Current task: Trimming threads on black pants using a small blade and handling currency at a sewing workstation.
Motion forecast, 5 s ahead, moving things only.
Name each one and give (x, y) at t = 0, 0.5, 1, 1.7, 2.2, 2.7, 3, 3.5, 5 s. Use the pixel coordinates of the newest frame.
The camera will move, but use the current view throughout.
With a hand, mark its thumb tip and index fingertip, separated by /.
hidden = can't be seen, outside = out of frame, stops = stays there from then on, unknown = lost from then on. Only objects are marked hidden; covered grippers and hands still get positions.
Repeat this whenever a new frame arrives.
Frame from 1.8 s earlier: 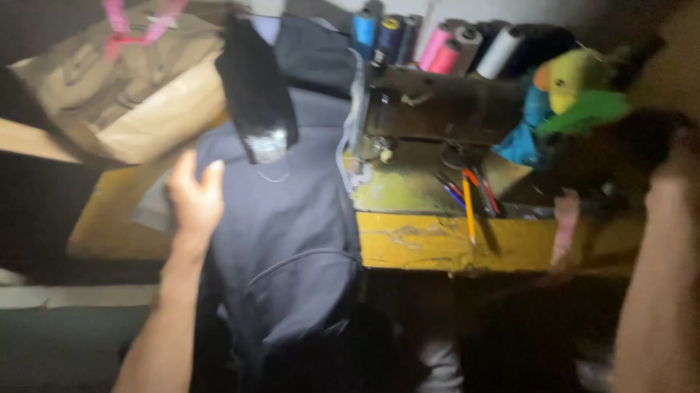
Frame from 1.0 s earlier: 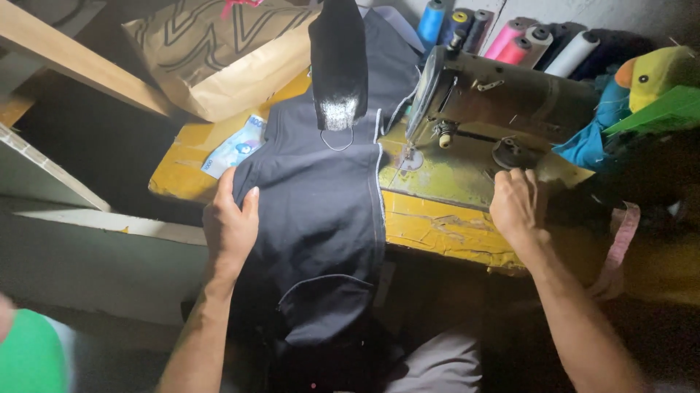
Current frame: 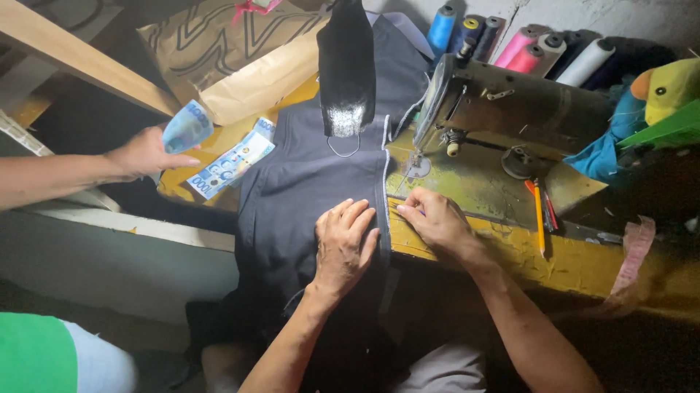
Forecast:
small blue and red thread snips: (409, 204) (409, 208) (421, 210) (401, 208) (398, 210) (395, 228) (425, 223) (407, 230) (410, 223)
left hand: (379, 231)/(374, 212) (378, 230)/(373, 212) (371, 211)/(378, 196) (366, 193)/(370, 187) (364, 192)/(371, 185) (364, 190)/(371, 183) (363, 189)/(369, 184) (358, 186)/(365, 184) (362, 186)/(370, 181)
right hand: (401, 207)/(406, 210) (397, 211)/(399, 207) (407, 217)/(410, 210) (397, 215)/(394, 204) (395, 216)/(398, 213) (384, 233)/(390, 236) (404, 234)/(413, 215) (398, 237)/(398, 222) (409, 229)/(414, 229)

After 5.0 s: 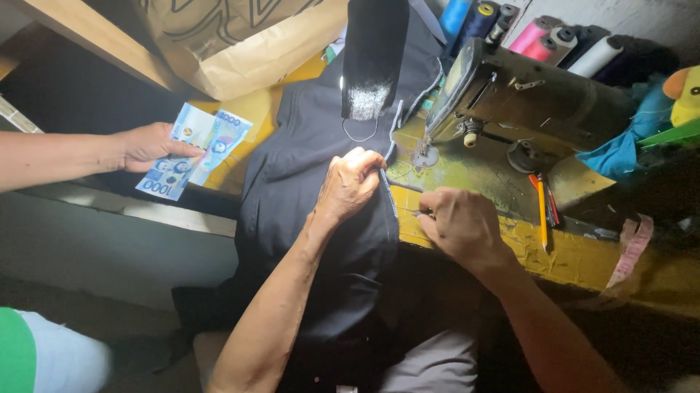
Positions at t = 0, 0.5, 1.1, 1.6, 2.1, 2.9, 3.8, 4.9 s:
black pants: (319, 203) (321, 197) (326, 199) (325, 201) (310, 200) (306, 201) stops
small blue and red thread snips: (424, 213) (400, 201) (415, 188) (408, 188) (397, 155) (378, 174) (370, 177) (365, 181)
left hand: (375, 173)/(384, 168) (355, 155)/(363, 145) (412, 240)/(396, 203) (379, 207)/(377, 216) (338, 171)/(345, 170) stops
right hand: (422, 220)/(426, 219) (386, 202)/(391, 207) (397, 201)/(413, 212) (395, 207)/(392, 174) (378, 157)/(378, 167) (370, 177)/(367, 173) (364, 177)/(362, 174) (358, 182)/(358, 180)

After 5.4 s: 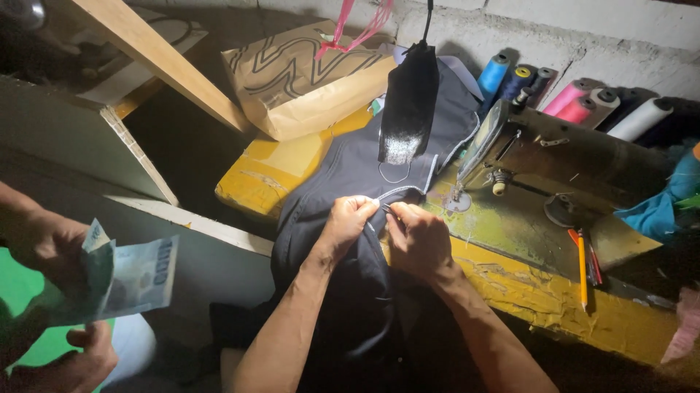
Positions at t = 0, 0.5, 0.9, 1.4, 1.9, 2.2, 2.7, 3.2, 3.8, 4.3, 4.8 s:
black pants: (337, 233) (337, 231) (336, 232) (349, 236) stops
small blue and red thread snips: (395, 217) (394, 216) (425, 202) (426, 229) (424, 226) (422, 231) (423, 233) (424, 222) (444, 221) (429, 232) (424, 234)
left hand: (377, 204)/(381, 210) (378, 205)/(379, 212) (376, 205)/(378, 214) (402, 233)/(398, 219) (414, 252)/(397, 218) (414, 253)/(397, 219) (412, 254)/(397, 220) (415, 239)/(407, 232) (408, 234)/(404, 235) (401, 226)/(408, 216) (401, 227)/(408, 225)
right hand: (388, 219)/(389, 216) (388, 217)/(385, 217) (411, 198)/(413, 203) (425, 243)/(416, 231) (421, 232)/(418, 223) (420, 234)/(414, 228) (411, 236)/(414, 221) (415, 228)/(421, 217) (423, 229)/(424, 219) (416, 233)/(415, 230) (410, 229)/(413, 234)

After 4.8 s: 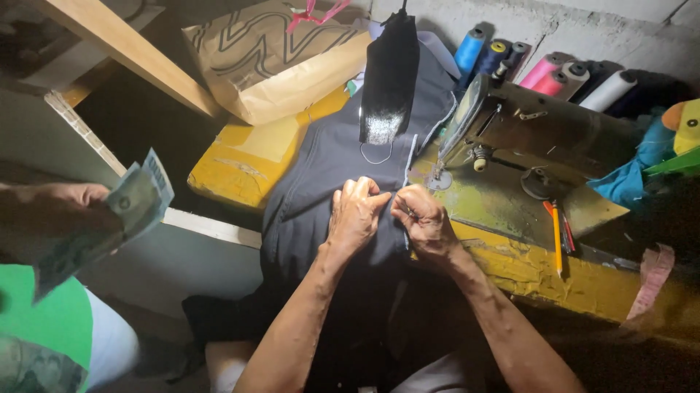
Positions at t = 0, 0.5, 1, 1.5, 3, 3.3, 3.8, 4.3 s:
small blue and red thread snips: (405, 211) (445, 302) (409, 305) (392, 309) (423, 259) (402, 204) (407, 196) (417, 202)
left hand: (381, 206)/(388, 203) (382, 203)/(391, 198) (383, 210)/(384, 206) (402, 228)/(400, 227) (392, 213)/(394, 200) (381, 195)/(376, 200) stops
right hand: (391, 207)/(394, 212) (419, 292)/(418, 286) (390, 295)/(394, 272) (375, 302)/(380, 295) (406, 250)/(403, 249) (388, 208)/(387, 215) (383, 207)/(376, 211) (393, 207)/(388, 208)

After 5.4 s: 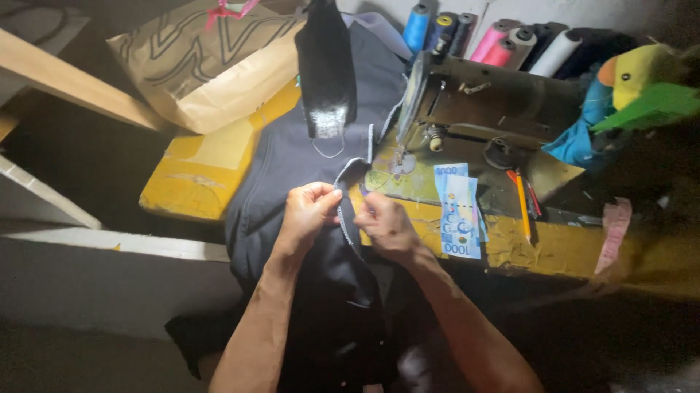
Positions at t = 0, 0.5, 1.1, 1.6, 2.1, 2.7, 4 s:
black pants: (300, 216) (299, 220) (302, 226) (306, 227) stops
small blue and red thread snips: (364, 192) (368, 200) (394, 309) (406, 247) (377, 205) (380, 210) (393, 217)
left hand: (340, 193)/(342, 195) (338, 192)/(340, 196) (338, 193)/(345, 200) (351, 205)/(361, 197) (351, 206)/(356, 201) stops
right hand: (355, 214)/(364, 218) (358, 214)/(356, 217) (370, 305)/(386, 316) (389, 247)/(392, 248) (367, 216)/(369, 212) (373, 218)/(370, 212) (375, 221)/(372, 213)

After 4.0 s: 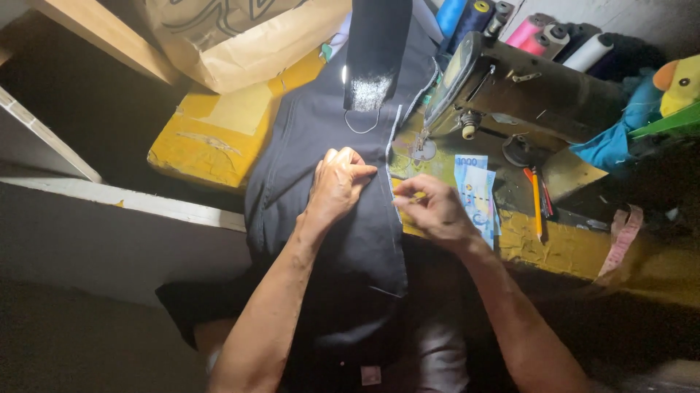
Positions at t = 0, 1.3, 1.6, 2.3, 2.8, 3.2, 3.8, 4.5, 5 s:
black pants: (324, 200) (321, 197) (321, 197) (324, 199) (317, 198) (315, 197) (315, 199) (310, 197) (305, 199)
small blue and red thread snips: (416, 198) (408, 224) (430, 266) (398, 255) (400, 211) (390, 190) (396, 201) (393, 195) (410, 240)
left hand: (368, 181)/(373, 175) (367, 180)/(373, 175) (372, 181)/(375, 170) (407, 217)/(373, 221) (364, 197)/(367, 203) (364, 196)/(369, 201) (364, 197)/(369, 202) (352, 190)/(357, 194) (346, 180)/(354, 187)
right hand: (397, 199)/(394, 191) (394, 223)/(395, 233) (411, 258)/(413, 261) (390, 266)/(386, 263) (377, 206)/(377, 205) (373, 203)/(368, 204) (379, 202)/(378, 202) (382, 199)/(378, 199) (393, 244)/(387, 245)

